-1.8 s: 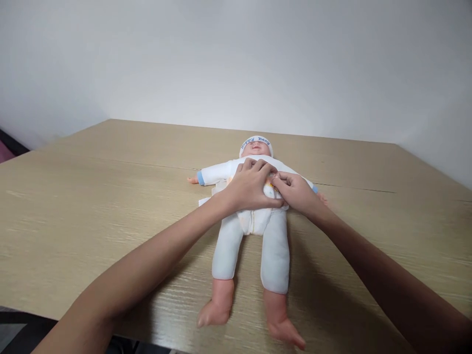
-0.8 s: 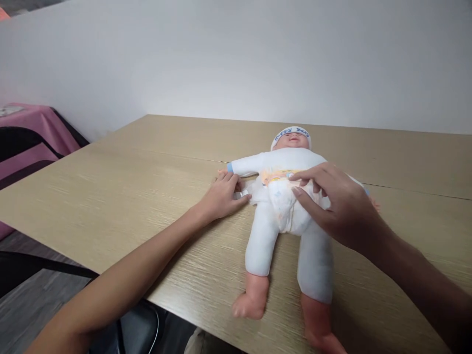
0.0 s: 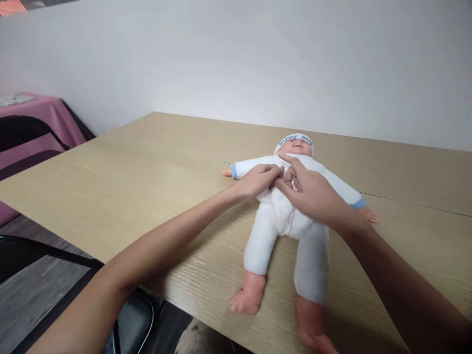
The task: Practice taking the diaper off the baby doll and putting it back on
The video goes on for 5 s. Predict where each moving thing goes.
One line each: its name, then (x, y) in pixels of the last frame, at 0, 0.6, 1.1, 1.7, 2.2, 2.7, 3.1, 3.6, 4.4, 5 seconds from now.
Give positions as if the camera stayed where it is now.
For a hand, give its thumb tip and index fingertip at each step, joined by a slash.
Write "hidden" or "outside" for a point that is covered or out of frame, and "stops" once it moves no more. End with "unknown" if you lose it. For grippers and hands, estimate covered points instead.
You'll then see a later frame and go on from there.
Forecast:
left hand: (285, 169)/(278, 183) (272, 173)/(266, 176) (281, 257)/(272, 254) (285, 228)/(274, 227) (279, 223)/(271, 225) (280, 219)/(261, 197) (289, 221)/(286, 210) (287, 215)/(285, 209) (260, 213)/(257, 198) (253, 173)/(249, 173)
right hand: (276, 177)/(277, 157) (293, 179)/(283, 166) (310, 260)/(305, 258) (295, 238)/(293, 232) (294, 235)/(300, 231) (304, 227)/(311, 226) (300, 231)/(304, 239) (306, 222)/(311, 233) (329, 235)/(321, 223) (342, 184)/(341, 177)

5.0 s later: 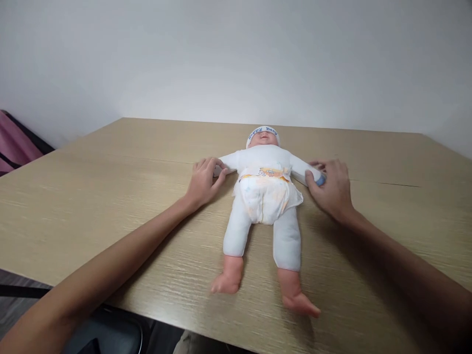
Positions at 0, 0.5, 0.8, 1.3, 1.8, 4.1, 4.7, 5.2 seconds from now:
baby doll in white clothes: (264, 195) (261, 198) (308, 266) hidden outside hidden outside outside
white disposable diaper: (265, 198) (262, 198) (331, 290) hidden hidden hidden outside hidden
left hand: (228, 169)/(225, 170) (238, 166)/(229, 167) (243, 199)/(221, 199) unknown
right hand: (308, 171)/(308, 165) (290, 172)/(292, 175) (325, 194)/(313, 186) unknown

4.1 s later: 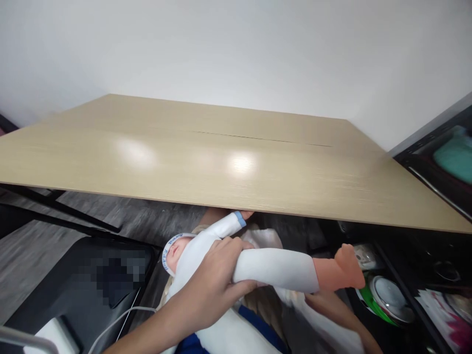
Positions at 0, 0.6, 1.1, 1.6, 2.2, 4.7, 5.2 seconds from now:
baby doll in white clothes: (229, 270) (228, 284) (228, 283) (230, 295) (246, 299) (246, 142) (245, 139)
left hand: (256, 280)/(256, 258) (275, 336)/(273, 296) (272, 336)/(271, 294) (222, 335)/(235, 310) (184, 293)/(174, 248) (208, 131)/(203, 127) (203, 129)/(200, 129)

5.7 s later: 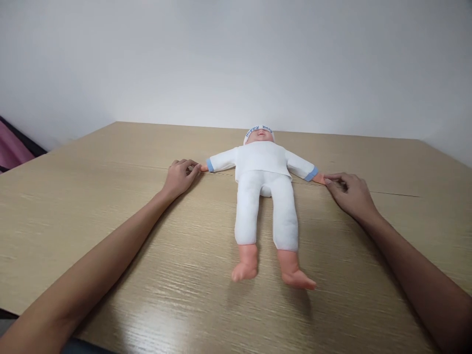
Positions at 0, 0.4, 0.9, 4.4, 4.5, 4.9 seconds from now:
right hand: (326, 180)/(324, 179) (327, 179)/(325, 180) (327, 180)/(324, 180) outside outside outside/(238, 301)

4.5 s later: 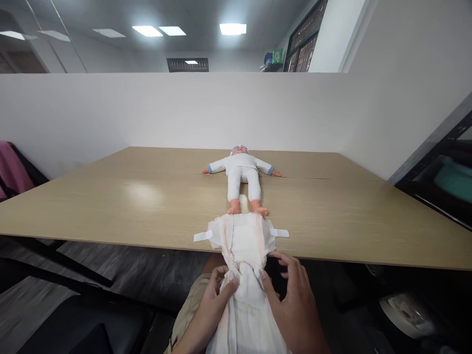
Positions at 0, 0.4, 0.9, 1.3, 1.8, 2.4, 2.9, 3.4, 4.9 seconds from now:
baby doll in white clothes: (243, 173) (243, 173) (243, 173) (243, 173) (242, 168) (244, 154) (240, 154) (237, 158) (238, 168)
white disposable diaper: (244, 275) (245, 272) (247, 259) (243, 247) (240, 241) (243, 221) (241, 199) (239, 198) (238, 191)
left hand: (240, 274)/(234, 270) (243, 284)/(240, 270) (220, 203)/(235, 195) (239, 211)/(261, 205) (253, 187)/(261, 185) (251, 151)/(253, 146) (249, 149)/(250, 146) (251, 155)/(252, 150) (221, 198)/(226, 195)
right hand: (265, 268)/(272, 255) (227, 244)/(232, 223) (234, 241)/(235, 221) (235, 244)/(235, 221) (235, 242)/(233, 214) (228, 192)/(230, 183) (224, 170)/(223, 166) (242, 177)/(239, 179) (262, 190)/(252, 193)

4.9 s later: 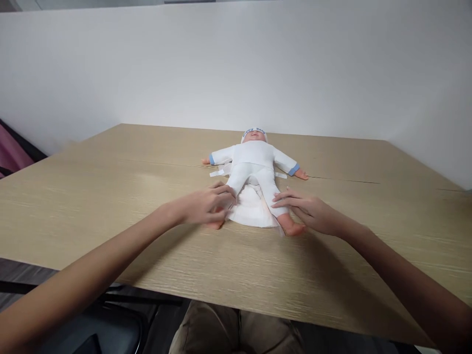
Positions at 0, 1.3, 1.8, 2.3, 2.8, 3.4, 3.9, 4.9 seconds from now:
baby doll in white clothes: (254, 171) (250, 197) stops
white disposable diaper: (253, 204) (251, 188) (252, 192) (250, 196) (250, 197) (250, 195) stops
left hand: (227, 214)/(235, 208) (244, 160)/(239, 172) (260, 160)/(258, 160) (278, 192)/(273, 177) (278, 192)/(273, 176) (276, 192)/(274, 172) (265, 177)/(268, 162) (217, 189)/(204, 193)
right hand: (288, 207)/(272, 208) (265, 168)/(262, 174) (289, 192)/(292, 193) (284, 197)/(293, 200) (280, 195)/(291, 203) (266, 170)/(273, 180) (273, 195)/(265, 176) (231, 180)/(232, 178)

